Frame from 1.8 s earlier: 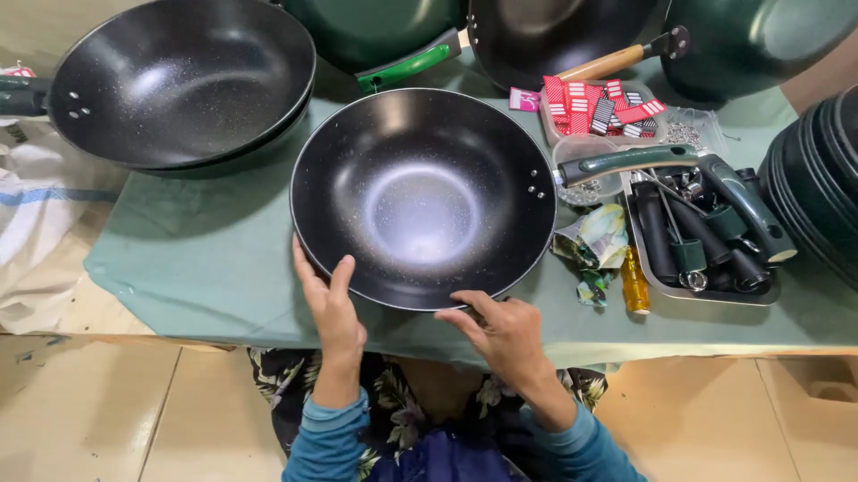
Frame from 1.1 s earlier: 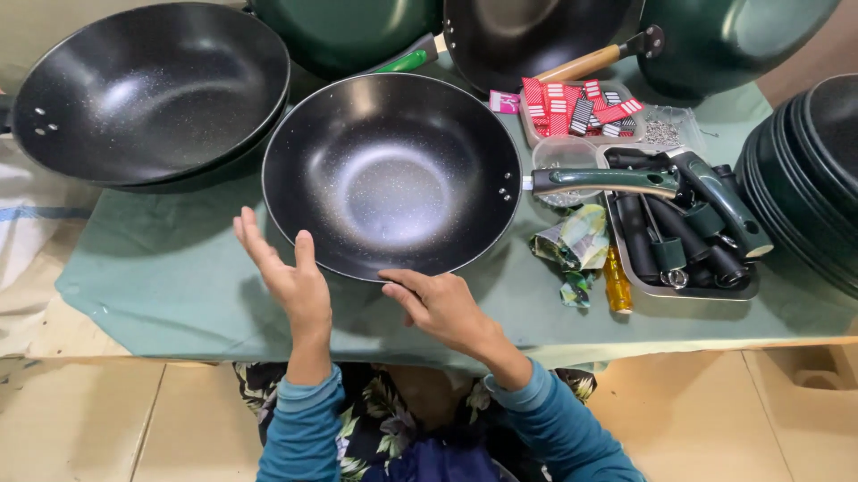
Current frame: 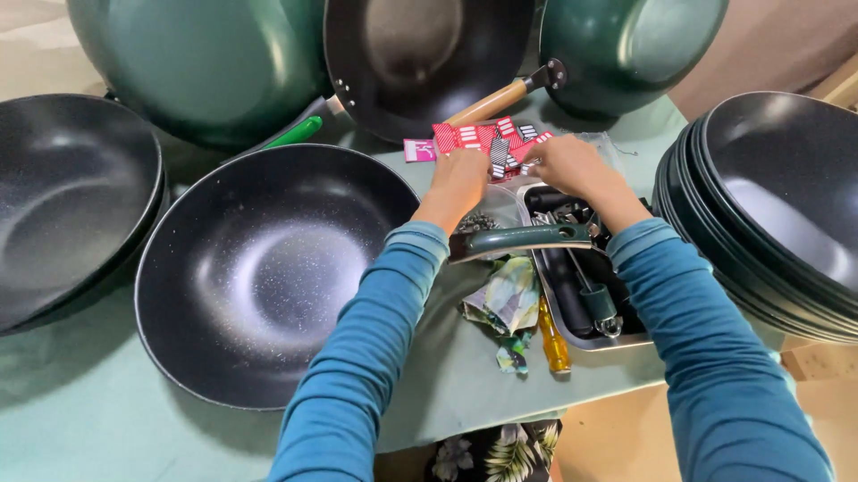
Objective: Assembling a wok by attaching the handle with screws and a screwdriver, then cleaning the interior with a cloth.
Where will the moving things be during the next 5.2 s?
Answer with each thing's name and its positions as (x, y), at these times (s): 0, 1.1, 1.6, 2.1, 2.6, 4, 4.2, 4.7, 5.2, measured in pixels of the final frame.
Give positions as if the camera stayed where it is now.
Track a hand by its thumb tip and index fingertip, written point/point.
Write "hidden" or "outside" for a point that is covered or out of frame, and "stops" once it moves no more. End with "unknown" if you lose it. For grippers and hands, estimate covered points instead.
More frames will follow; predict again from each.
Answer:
black and white striped tag: (499, 157) (516, 160) (516, 168) (513, 169) (443, 298) (402, 454) (398, 457) (399, 477) outside
small metal ball chain: hidden hidden hidden (579, 131) (502, 282) hidden hidden hidden (413, 471)
left hand: (483, 175)/(480, 177) (503, 157)/(516, 134) (502, 161)/(533, 150) (514, 154)/(529, 140) (441, 280)/(456, 260) (409, 464)/(408, 455) (411, 460)/(410, 451) (412, 466)/(415, 451) (402, 462)/(415, 429)
right hand: (530, 171)/(523, 160) (542, 148)/(541, 153) (575, 174)/(578, 170) (586, 114)/(583, 118) (514, 266)/(510, 269) (415, 463)/(409, 457) (414, 465)/(406, 458) (413, 465)/(407, 466) (427, 470)/(428, 463)

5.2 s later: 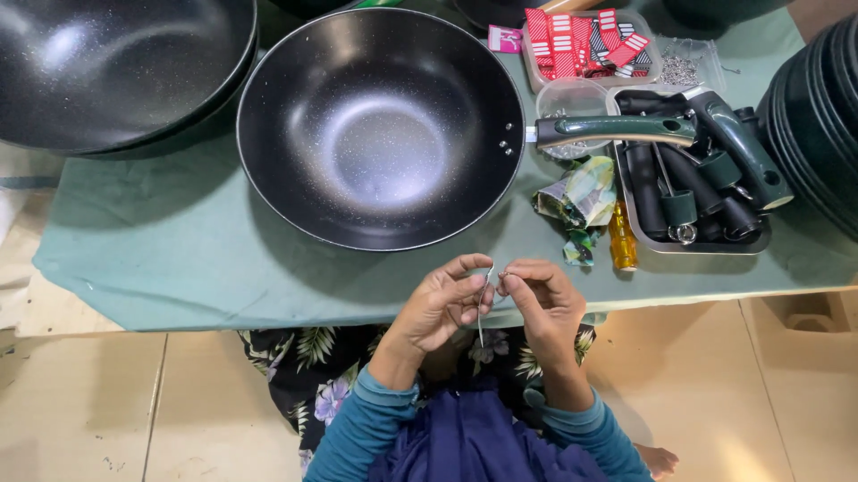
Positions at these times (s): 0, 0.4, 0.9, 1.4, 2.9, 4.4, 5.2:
black and white striped tag: (481, 305) (478, 303) (477, 308) (486, 299) (578, 258) (549, 285) (567, 302)
left hand: (481, 279)/(490, 260) (477, 276)/(487, 260) (478, 279)/(489, 266) (490, 278)/(490, 266) (567, 164)/(585, 140) (562, 288)/(556, 294) (555, 307)/(559, 306)
right hand: (510, 278)/(512, 273) (493, 278)/(496, 268) (491, 277)/(496, 269) (495, 276)/(498, 271) (617, 247)/(615, 248) (570, 283)/(566, 313) (593, 302)/(607, 316)

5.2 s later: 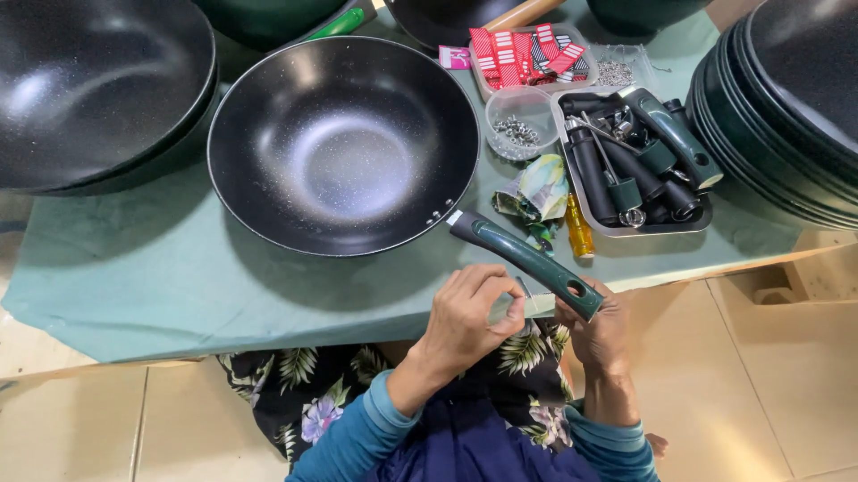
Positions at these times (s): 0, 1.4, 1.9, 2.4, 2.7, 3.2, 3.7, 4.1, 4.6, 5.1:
black and white striped tag: (521, 291) (541, 311) (547, 322) (549, 323) (552, 323) (547, 320) (566, 327) (566, 322) (557, 311) (543, 290)
left hand: (512, 297)/(514, 294) (549, 302)/(549, 300) (559, 309)/(560, 308) (558, 310)/(559, 309) (560, 310)/(562, 309) (560, 308)/(561, 307) (563, 309)/(558, 314) (559, 301)/(558, 306) (548, 293)/(548, 295) (530, 286)/(530, 291)
right hand: (555, 293)/(569, 304) (574, 299)/(572, 282) (577, 307)/(572, 255) (571, 307)/(585, 260) (574, 306)/(599, 260) (574, 308)/(585, 256) (570, 324)/(578, 261) (572, 317)/(586, 269) (557, 337)/(555, 293) (574, 327)/(570, 322)

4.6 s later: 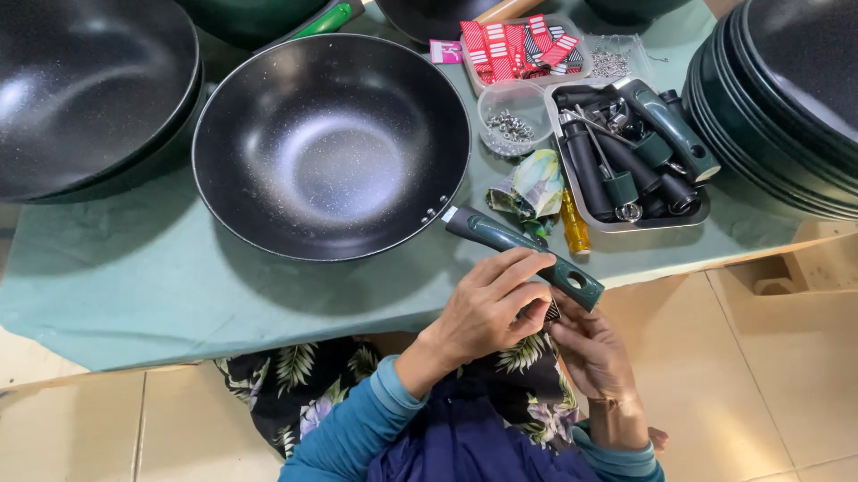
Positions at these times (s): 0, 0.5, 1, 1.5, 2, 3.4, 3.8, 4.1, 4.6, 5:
black and white striped tag: (551, 311) (536, 289) (525, 285) (518, 284) (531, 297) (558, 312) (555, 310) (553, 309) (549, 306) (533, 313)
small metal ball chain: hidden (558, 308) (551, 293) (542, 289) (544, 298) (572, 287) (566, 289) (562, 290) (554, 292) (556, 295)
left hand: (542, 293)/(542, 294) (523, 285)/(523, 291) (517, 283)/(519, 285) (510, 278)/(512, 281) (526, 291)/(526, 293) (553, 316)/(552, 314) (551, 316)/(551, 314) (546, 312)/(548, 313) (534, 294)/(540, 298) (549, 296)/(551, 298)
right hand: (553, 334)/(551, 290) (570, 324)/(567, 319) (578, 305)/(578, 311) (578, 307)/(577, 304) (594, 308)/(576, 292) (629, 323)/(624, 309) (557, 298)/(564, 275) (553, 286)/(561, 277) (561, 284)/(566, 282) (559, 291)/(565, 289)

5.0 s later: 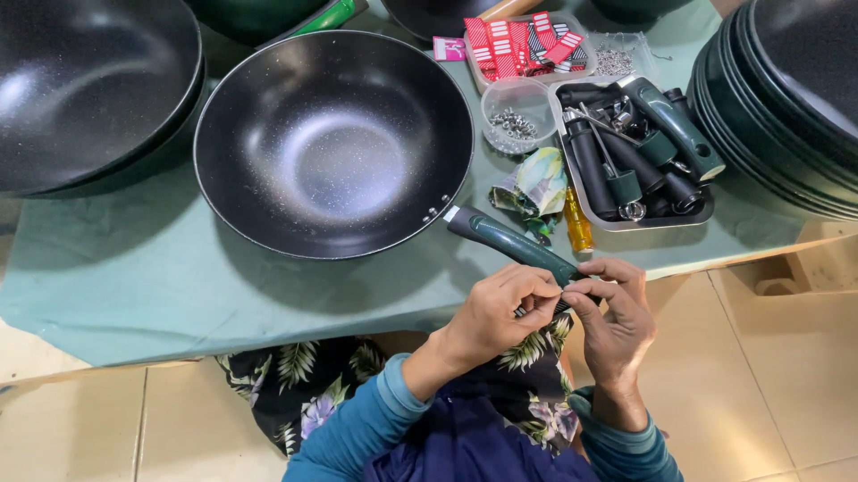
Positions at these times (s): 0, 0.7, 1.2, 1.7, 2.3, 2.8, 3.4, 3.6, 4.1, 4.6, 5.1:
black and white striped tag: (539, 309) (546, 310) (552, 311) (555, 327) (550, 313) (561, 315) (560, 312) (546, 310) (548, 310) (548, 307) (535, 308)
left hand: (555, 292)/(557, 295) (550, 295)/(549, 266) (564, 294)/(559, 272) (554, 301)/(556, 291) (553, 292)/(563, 279) (560, 289)/(568, 281) (564, 290)/(570, 287) (568, 285)/(565, 288) (562, 291)/(561, 291) (559, 288)/(557, 284) (559, 289)/(557, 285)

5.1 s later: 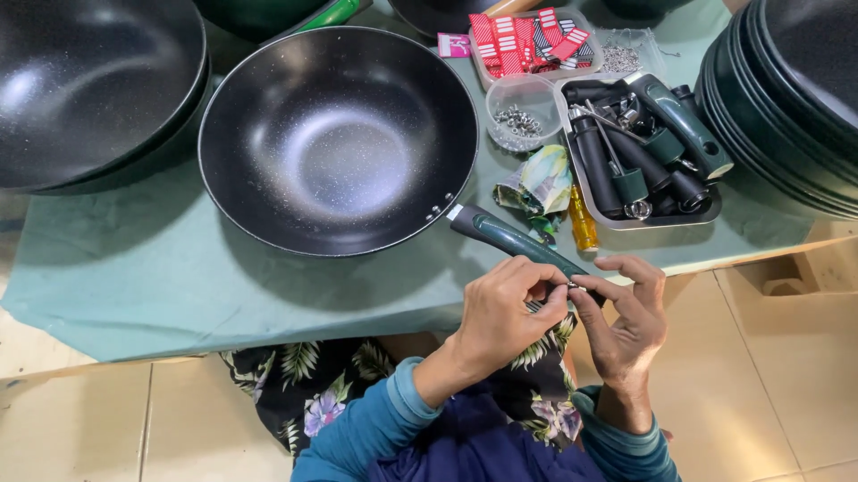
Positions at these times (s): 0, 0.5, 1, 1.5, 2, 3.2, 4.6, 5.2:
black and white striped tag: (539, 305) (540, 304) (539, 304) (542, 303) (545, 301) (547, 301) (547, 299) (551, 292)

